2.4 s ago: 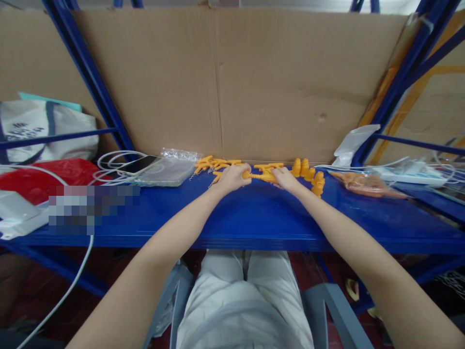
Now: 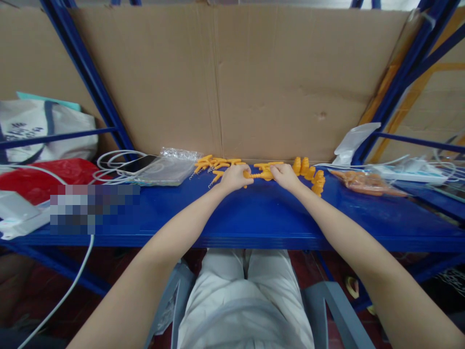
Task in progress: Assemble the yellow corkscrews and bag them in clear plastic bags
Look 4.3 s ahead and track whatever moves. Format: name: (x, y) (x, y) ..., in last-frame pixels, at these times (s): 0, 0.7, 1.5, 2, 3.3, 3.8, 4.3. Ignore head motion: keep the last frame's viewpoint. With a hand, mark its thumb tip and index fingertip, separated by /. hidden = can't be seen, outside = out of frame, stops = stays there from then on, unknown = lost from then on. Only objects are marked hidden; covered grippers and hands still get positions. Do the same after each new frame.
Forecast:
yellow T-handle corkscrew: (251, 175) (248, 172) (260, 164) stops
yellow T-handle corkscrew: (217, 175) (217, 175) (225, 175) (235, 182) (240, 181) (236, 179) (227, 175)
left hand: (249, 179)/(249, 175) (245, 176)/(245, 171) (222, 179)/(224, 173) (237, 179)/(236, 177) (238, 184)/(248, 179) (236, 180)/(242, 175) (226, 177)/(232, 173)
right hand: (268, 165)/(273, 177) (262, 165)/(266, 173) (271, 173)/(267, 166) (270, 178)/(264, 168) unknown

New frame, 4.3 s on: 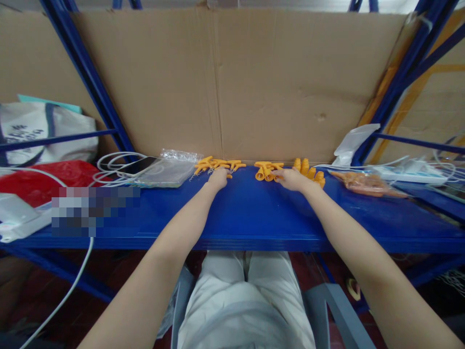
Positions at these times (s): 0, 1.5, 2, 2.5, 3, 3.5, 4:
clear plastic bag with printed header: (169, 169) (169, 169) (174, 164) (192, 145) (245, 180) stops
assembled yellow corkscrew: (268, 174) (268, 174) (268, 174) (268, 174) (274, 165) (280, 157) (286, 147)
left hand: (227, 178)/(232, 175) (191, 175)/(184, 170) (196, 172)/(189, 166) (202, 163)/(203, 148) (231, 184)/(242, 182) (234, 180)/(233, 177) (234, 179)/(233, 175)
right hand: (277, 179)/(267, 174) (273, 184)/(263, 174) (273, 184)/(262, 174) (269, 182)/(263, 172) (268, 177)/(269, 173) (267, 178)/(268, 174) (292, 151)/(292, 146)

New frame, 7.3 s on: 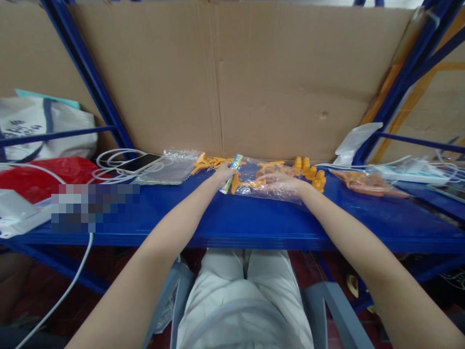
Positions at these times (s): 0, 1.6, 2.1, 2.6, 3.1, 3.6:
yellow T-handle corkscrew: (263, 165) (263, 165) (275, 168) (282, 158) (269, 178) (247, 171)
yellow corkscrew sleeve: (262, 174) (262, 174) (290, 162) (302, 156) (285, 170) (265, 173)
clear plastic bag with printed header: (263, 179) (248, 174) (248, 174) (248, 173) (248, 173) (251, 177)
assembled yellow corkscrew: (248, 184) (234, 183) (233, 183) (233, 182) (233, 182) (239, 185)
left hand: (240, 172)/(239, 165) (224, 177)/(229, 170) (228, 176)/(230, 170) (230, 176)/(230, 171) (230, 176)/(230, 171) (233, 176)/(234, 170)
right hand: (260, 190)/(255, 182) (276, 176)/(274, 172) (294, 156)/(291, 153) (301, 148)/(304, 149) (285, 163)/(286, 163) (266, 171)/(269, 167)

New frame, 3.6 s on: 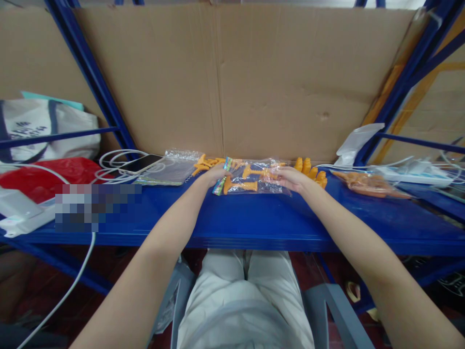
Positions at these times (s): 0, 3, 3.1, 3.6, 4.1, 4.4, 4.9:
yellow T-handle corkscrew: (248, 172) (234, 173) (235, 173) hidden hidden hidden hidden
yellow corkscrew sleeve: (266, 174) (248, 180) (250, 180) (252, 180) stops
left hand: (234, 177)/(235, 171) (232, 172)/(234, 175) (234, 173)/(236, 176) (248, 172)/(247, 167) stops
right hand: (267, 172)/(270, 168) (270, 182)/(265, 177) (272, 180)/(269, 176) (275, 177)/(273, 178) (268, 178)/(258, 174) (274, 178)/(269, 172) (270, 177)/(273, 186)

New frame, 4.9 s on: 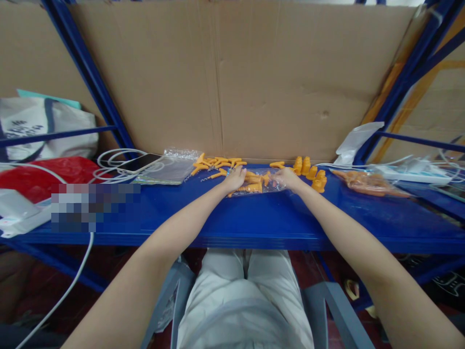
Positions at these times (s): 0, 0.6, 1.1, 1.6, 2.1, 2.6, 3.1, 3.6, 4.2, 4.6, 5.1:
yellow corkscrew sleeve: hidden hidden hidden hidden hidden hidden (287, 173) (292, 163) (297, 147) (279, 179) (270, 183)
left hand: (245, 169)/(246, 166) (249, 173)/(247, 165) (250, 179)/(250, 167) (250, 179)/(250, 167) (250, 179)/(250, 182) (253, 181)/(247, 185) (252, 181)/(247, 186) (252, 181)/(247, 187) (254, 180)/(250, 186) (247, 174)/(248, 178) (243, 174)/(244, 179)
right hand: (270, 176)/(273, 186) (265, 181)/(262, 177) (261, 185)/(262, 186) (259, 186)/(260, 188) (256, 184)/(253, 186) (283, 163)/(279, 168) (283, 175)/(281, 170) (286, 165)/(287, 160) (292, 143)/(296, 139) (276, 184)/(277, 181) (270, 188)/(269, 187)

